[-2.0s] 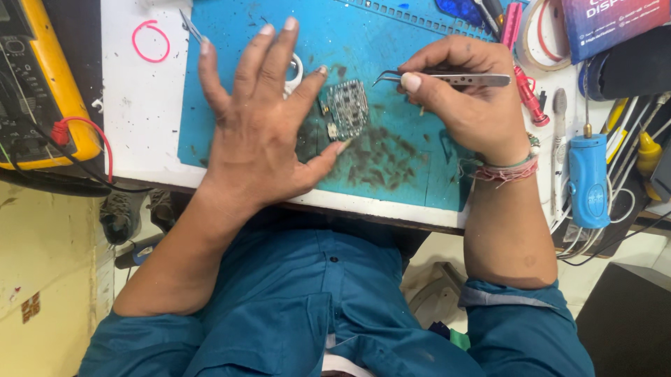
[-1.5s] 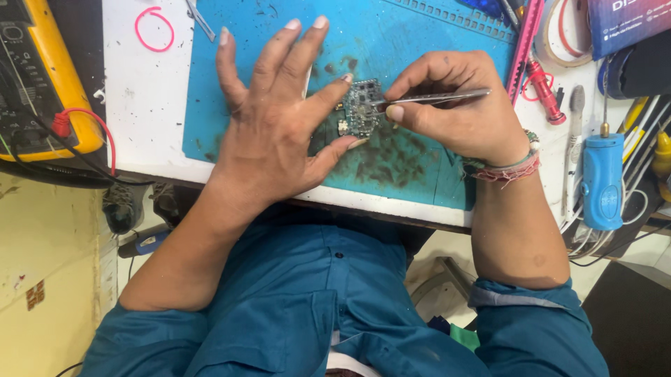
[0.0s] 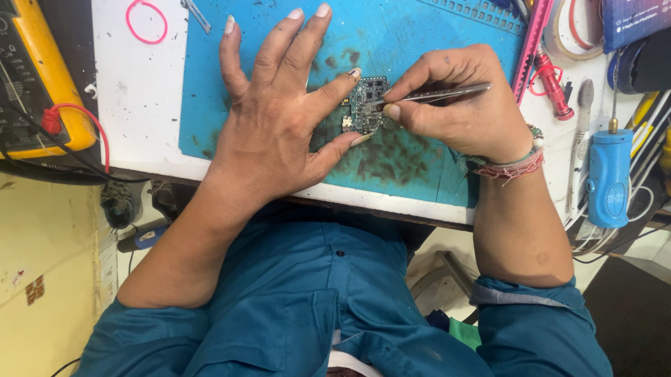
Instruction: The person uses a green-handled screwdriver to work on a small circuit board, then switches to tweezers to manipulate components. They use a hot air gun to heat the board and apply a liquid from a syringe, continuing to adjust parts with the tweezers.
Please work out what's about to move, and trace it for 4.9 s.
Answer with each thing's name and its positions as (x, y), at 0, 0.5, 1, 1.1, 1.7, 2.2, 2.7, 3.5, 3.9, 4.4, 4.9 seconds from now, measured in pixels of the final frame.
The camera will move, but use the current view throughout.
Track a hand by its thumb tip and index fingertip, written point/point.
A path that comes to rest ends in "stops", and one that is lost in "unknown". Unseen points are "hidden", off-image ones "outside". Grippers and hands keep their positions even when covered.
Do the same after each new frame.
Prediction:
small green circuit board: (367, 105) (367, 106) (367, 106) (368, 105) (367, 106) (368, 107) (368, 107) (383, 104) (378, 113) (366, 118) (369, 114)
curved metal tweezers: (432, 95) (430, 96) (431, 95) (429, 94) (429, 95) (473, 74) (480, 30) stops
white and grey toothbrush: (580, 143) (580, 143) (580, 143) (580, 143) (580, 143) (580, 143) (580, 143) (611, 179) (532, 184) (411, 171) (407, 165)
left hand: (357, 142)/(353, 82) (358, 141)/(353, 82) (358, 143)/(354, 83) (358, 143)/(354, 83) (359, 142)/(355, 83) (364, 146)/(348, 72) (294, 92)/(283, 36) (371, 153)/(371, 82) (374, 152)/(386, 78) (372, 155)/(375, 59) (371, 153)/(384, 61)
right hand: (394, 112)/(392, 103) (394, 111)/(393, 102) (394, 111)/(393, 101) (393, 112)/(392, 101) (392, 111)/(392, 102) (433, 51)/(452, 85) outside/(650, 40) (580, 159)/(599, 143) (503, 150)/(512, 139) (394, 151)/(377, 131) (394, 152)/(372, 130)

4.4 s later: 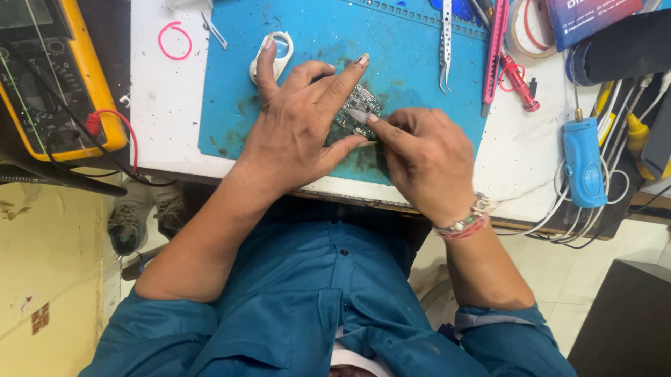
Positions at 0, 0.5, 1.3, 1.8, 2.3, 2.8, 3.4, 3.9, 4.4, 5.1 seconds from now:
white and grey toothbrush: (396, 137) (392, 132) (393, 117) (405, 131) (393, 116) (416, 135) (410, 138) (434, 162) (412, 142) (416, 148)
left hand: (365, 144)/(361, 56) (365, 142)/(369, 57) (366, 141)/(368, 54) (368, 138)/(369, 50) (368, 141)/(374, 56) (369, 141)/(370, 54) (369, 144)/(371, 58) (372, 152)/(365, 67) (373, 149)/(369, 73) (376, 149)/(373, 71)
right hand: (384, 139)/(368, 119) (385, 140)/(364, 119) (388, 136)/(368, 115) (389, 141)/(367, 115) (385, 138)/(368, 115) (396, 138)/(381, 116) (399, 142)/(380, 114) (423, 168)/(418, 151) (414, 159)/(390, 135) (401, 159)/(381, 138)

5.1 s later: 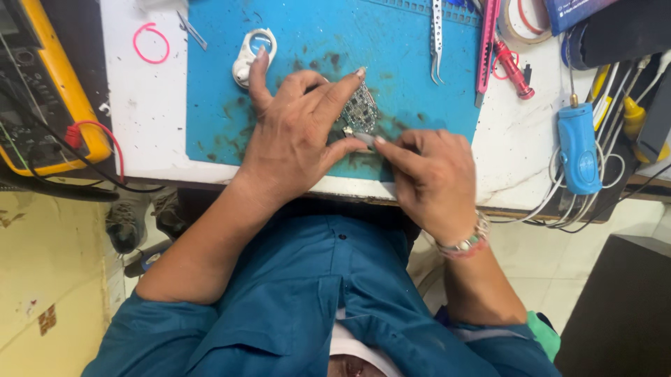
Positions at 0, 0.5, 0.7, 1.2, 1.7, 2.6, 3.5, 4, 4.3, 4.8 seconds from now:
small green circuit board: (359, 112) (359, 109) (355, 115) (356, 127) (355, 128) (356, 128) (357, 116) stops
curved metal tweezers: (436, 31) (436, 31) (436, 31) (436, 31) (436, 31) (436, 31) (489, 82) (395, 199) (304, 159) (304, 143)
white and grey toothbrush: (405, 153) (394, 145) (412, 166) (422, 125) (418, 134) (418, 147) (513, 113) stops
black and yellow hot air gun: hidden hidden hidden hidden hidden hidden hidden hidden (300, 164) (280, 172)
left hand: (366, 151)/(360, 72) (366, 149)/(359, 69) (368, 158)/(348, 74) (360, 163)/(346, 102) (361, 161)/(349, 106) (363, 159)/(350, 106) outside (50, 135)/(4, 103) (258, 219)/(248, 184) (273, 235)/(227, 131)
right hand: (392, 160)/(371, 140) (381, 154)/(359, 128) (403, 172)/(385, 152) (410, 133)/(395, 117) (391, 131)/(379, 122) (406, 152)/(383, 144) (475, 86)/(486, 69) (362, 195)/(376, 184) (297, 170)/(281, 162) (293, 187)/(290, 171)

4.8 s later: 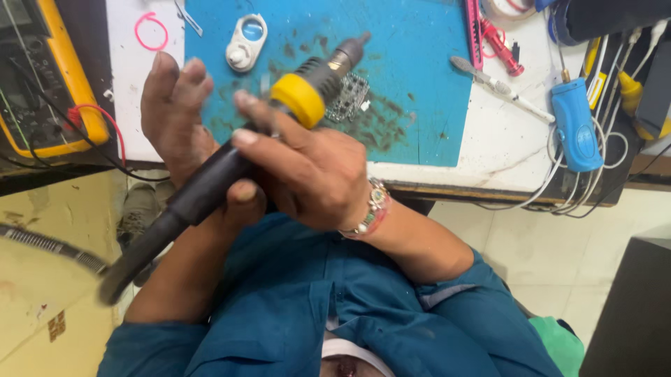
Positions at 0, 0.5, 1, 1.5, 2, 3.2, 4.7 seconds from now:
curved metal tweezers: (269, 110) (423, 120) (402, 125) (397, 126) stops
black and yellow hot air gun: (252, 141) (261, 81) (270, 21) (275, 27) stops
right hand: (268, 159)/(258, 136) (414, 116)/(425, 89) (386, 126)/(391, 113) (380, 130)/(385, 118) stops

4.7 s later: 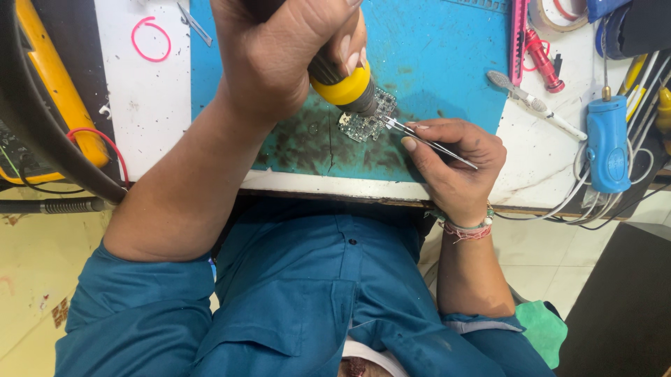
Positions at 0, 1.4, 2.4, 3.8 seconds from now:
left hand: outside/(343, 37) (361, 0)/(360, 38) (377, 20)/(363, 66) (376, 26)/(370, 54)

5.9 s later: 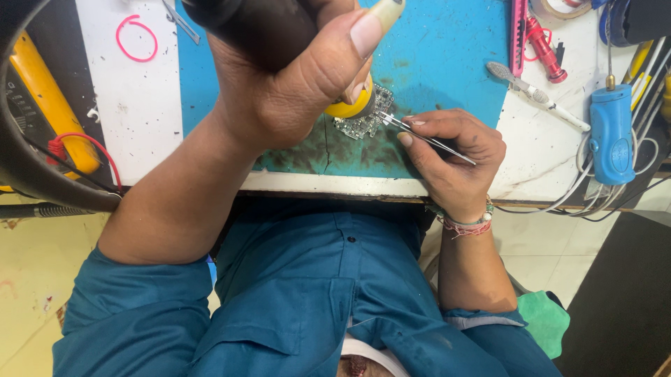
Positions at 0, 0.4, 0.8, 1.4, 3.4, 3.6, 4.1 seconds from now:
curved metal tweezers: (430, 140) (429, 140) (430, 140) (449, 121) (452, 121) (450, 119) (447, 113)
black and yellow hot air gun: (300, 57) (300, 56) (295, 51) (288, 47) hidden hidden hidden
left hand: (365, 33)/(356, 61) (366, 29)/(353, 64) (363, 24)/(354, 61) (351, 18)/(347, 56) outside outside (180, 141)/(191, 149)
right hand: (405, 138)/(417, 130) (405, 139)/(416, 130) (406, 138)/(418, 130) (430, 117)/(442, 109) (435, 117)/(449, 108) (434, 116)/(447, 105) (429, 111)/(442, 99)

